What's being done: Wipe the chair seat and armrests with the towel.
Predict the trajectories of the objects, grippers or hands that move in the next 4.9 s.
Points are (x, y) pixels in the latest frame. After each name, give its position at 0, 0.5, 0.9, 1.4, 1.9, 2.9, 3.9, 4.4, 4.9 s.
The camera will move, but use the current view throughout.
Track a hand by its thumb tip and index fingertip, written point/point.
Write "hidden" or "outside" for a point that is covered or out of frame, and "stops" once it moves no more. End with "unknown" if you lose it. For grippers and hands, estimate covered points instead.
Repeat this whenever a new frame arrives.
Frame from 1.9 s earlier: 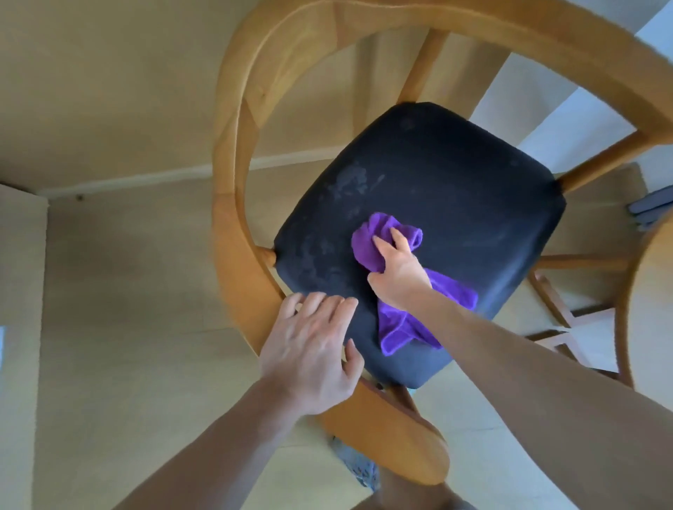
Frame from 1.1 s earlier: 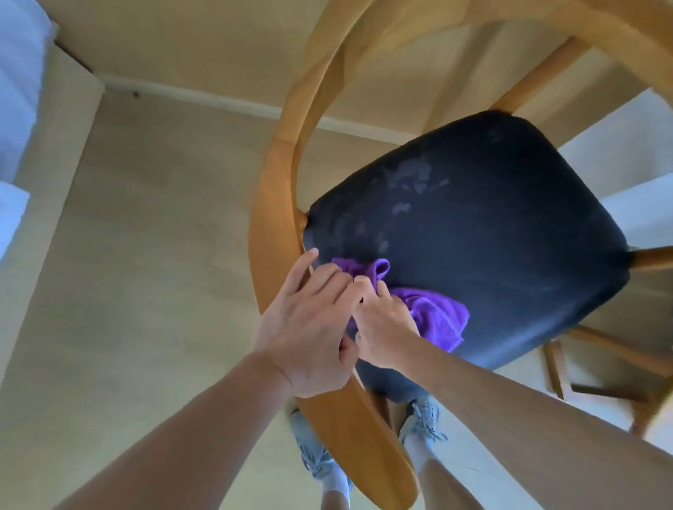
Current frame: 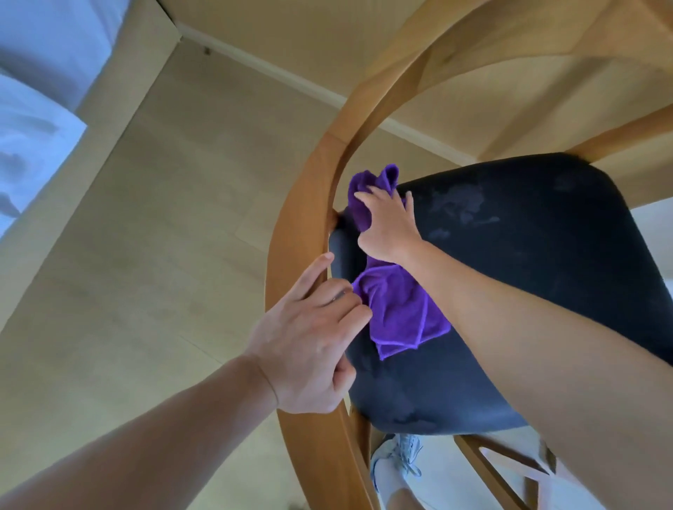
purple towel: (391, 271) (378, 304) (412, 366) (414, 375) (411, 382) (451, 413) (429, 424) (396, 423) (466, 346)
left hand: (339, 358)/(355, 324) (344, 356)/(351, 327) (349, 350)/(344, 338) (347, 344)/(342, 331) (351, 346)/(344, 334) (345, 377)/(372, 343) (349, 373)/(368, 342) (348, 369)/(368, 339) (344, 379)/(363, 349)
right hand: (367, 237)/(359, 196) (351, 274)/(329, 264) (377, 419)/(364, 400) (378, 420)/(353, 383) (377, 417)/(347, 370) (434, 453)/(418, 420) (387, 450)/(393, 402) (365, 444)/(382, 400) (413, 314)/(442, 287)

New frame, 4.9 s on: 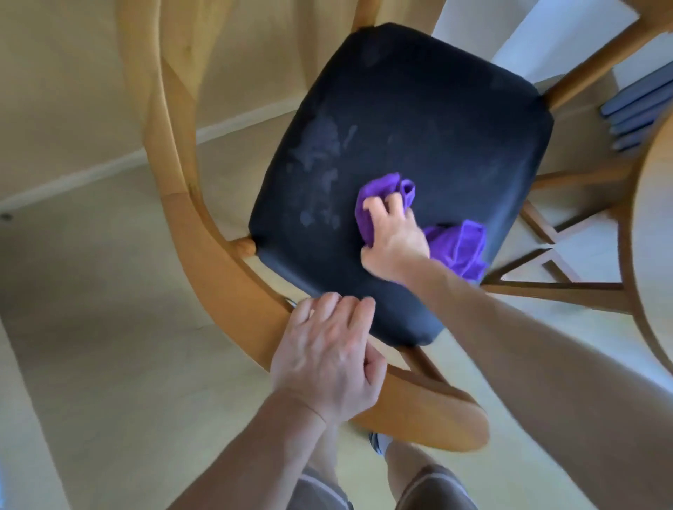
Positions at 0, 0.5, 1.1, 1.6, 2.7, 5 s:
purple towel: (423, 233) (377, 201) (348, 158) (341, 193) (317, 260) (375, 79)
left hand: (365, 347)/(358, 313) (240, 206)/(230, 204) (226, 209)/(220, 204) (231, 210)/(222, 203) (228, 212)/(227, 205) outside
right hand: (370, 250)/(369, 212) (361, 166)/(368, 135) (334, 116)/(346, 90) (323, 153)/(324, 137) (318, 247)/(309, 240) (375, 66)/(405, 46)

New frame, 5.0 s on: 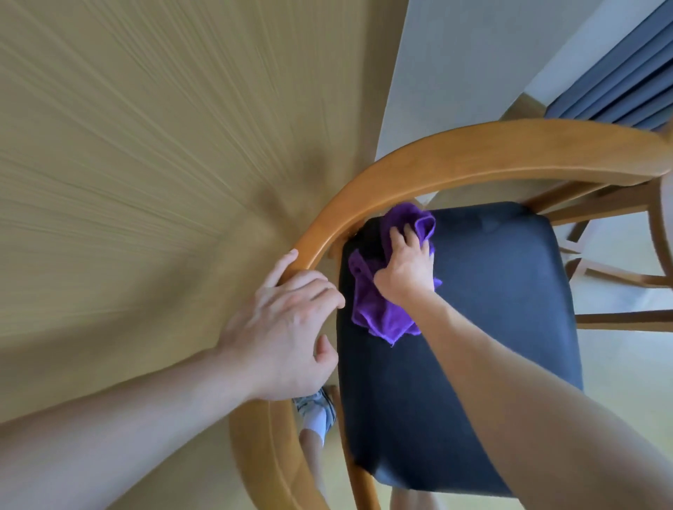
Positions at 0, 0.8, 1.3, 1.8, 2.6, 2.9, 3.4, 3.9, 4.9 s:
purple towel: (389, 276) (384, 294) (469, 266) (478, 249) (480, 341) (443, 412) (424, 403) (515, 463) outside
left hand: (322, 345)/(335, 314) (333, 315)/(360, 284) unknown
right hand: (386, 270)/(395, 233) (350, 300)/(347, 288) (504, 228)/(525, 209) (515, 215)/(518, 197) (472, 329)/(483, 318) (466, 364)/(468, 358) (393, 396)/(387, 386) (557, 484)/(567, 443) outside

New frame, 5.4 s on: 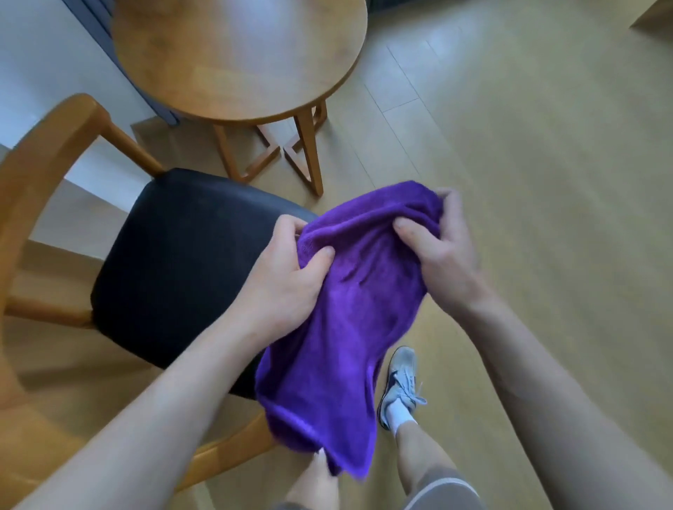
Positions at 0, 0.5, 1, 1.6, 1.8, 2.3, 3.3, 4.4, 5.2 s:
purple towel: (347, 315) (351, 294) (349, 272) (361, 260) (361, 260) (341, 304) (358, 266) (320, 354) (283, 397)
left hand: (331, 243)/(319, 235) (379, 294)/(334, 249) (389, 242)/(345, 239) (383, 222)/(352, 231) (382, 227)/(354, 226) (378, 320)/(340, 271) (399, 239)/(351, 240) (351, 372)/(292, 362) (318, 416)/(274, 383)
right hand: (397, 218)/(409, 208) (348, 231)/(358, 195) (348, 198)/(360, 210) (355, 195)/(335, 200) (361, 187)/(343, 191) (366, 259)/(373, 214) (348, 205)/(359, 210) (359, 358)/(310, 306) (278, 391)/(294, 353)

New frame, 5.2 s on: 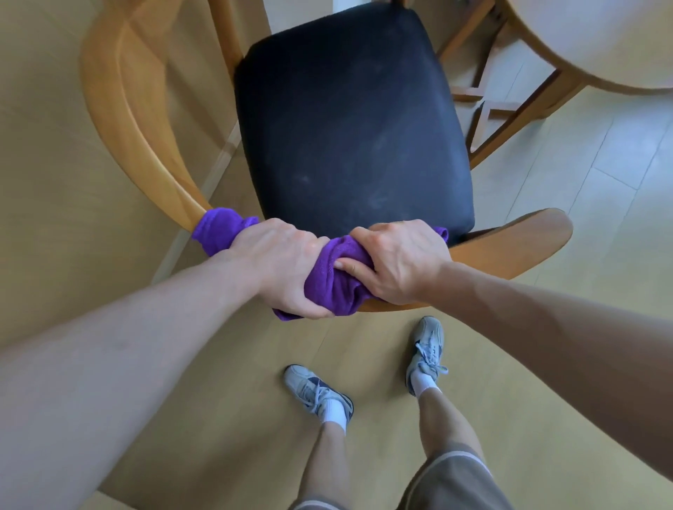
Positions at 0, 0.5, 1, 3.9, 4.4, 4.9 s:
purple towel: (326, 268) (332, 270) (414, 269) (137, 98) outside outside
left hand: (337, 310)/(324, 252) (336, 300)/(316, 261) (405, 304)/(394, 256) unknown
right hand: (336, 260)/(363, 250) (354, 282)/(362, 249) (440, 311)/(437, 241) (81, 138)/(168, 101) (126, 8)/(169, 20) outside

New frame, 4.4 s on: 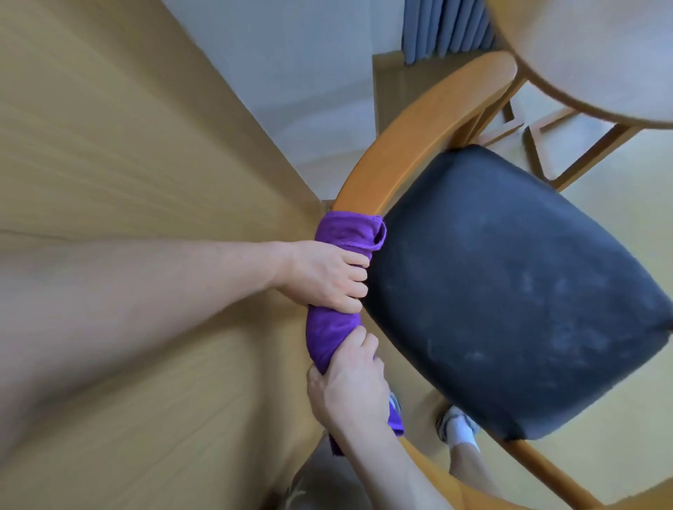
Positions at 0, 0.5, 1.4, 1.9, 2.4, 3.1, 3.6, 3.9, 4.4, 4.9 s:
purple towel: (339, 321) (342, 266) (355, 232) (371, 204) (371, 204) (392, 169) (439, 127) (424, 133) (435, 129) (426, 127)
left hand: (354, 291)/(347, 292) (342, 251)/(378, 254) (375, 245)/(338, 168) (386, 236)/(341, 171) (381, 220)/(384, 192) (422, 182)/(375, 122) (465, 134)/(467, 51) (459, 133)/(422, 87) (497, 102)/(454, 98) (481, 117)/(441, 70)
right hand: (319, 362)/(346, 342) (310, 302)/(340, 291) (359, 217)/(355, 169) (375, 164)/(373, 127) (363, 129)/(390, 143) (421, 112)/(413, 91) (516, 48)/(507, 51) (480, 42)/(468, 72) (467, 48)/(455, 79) (476, 49)/(459, 45)

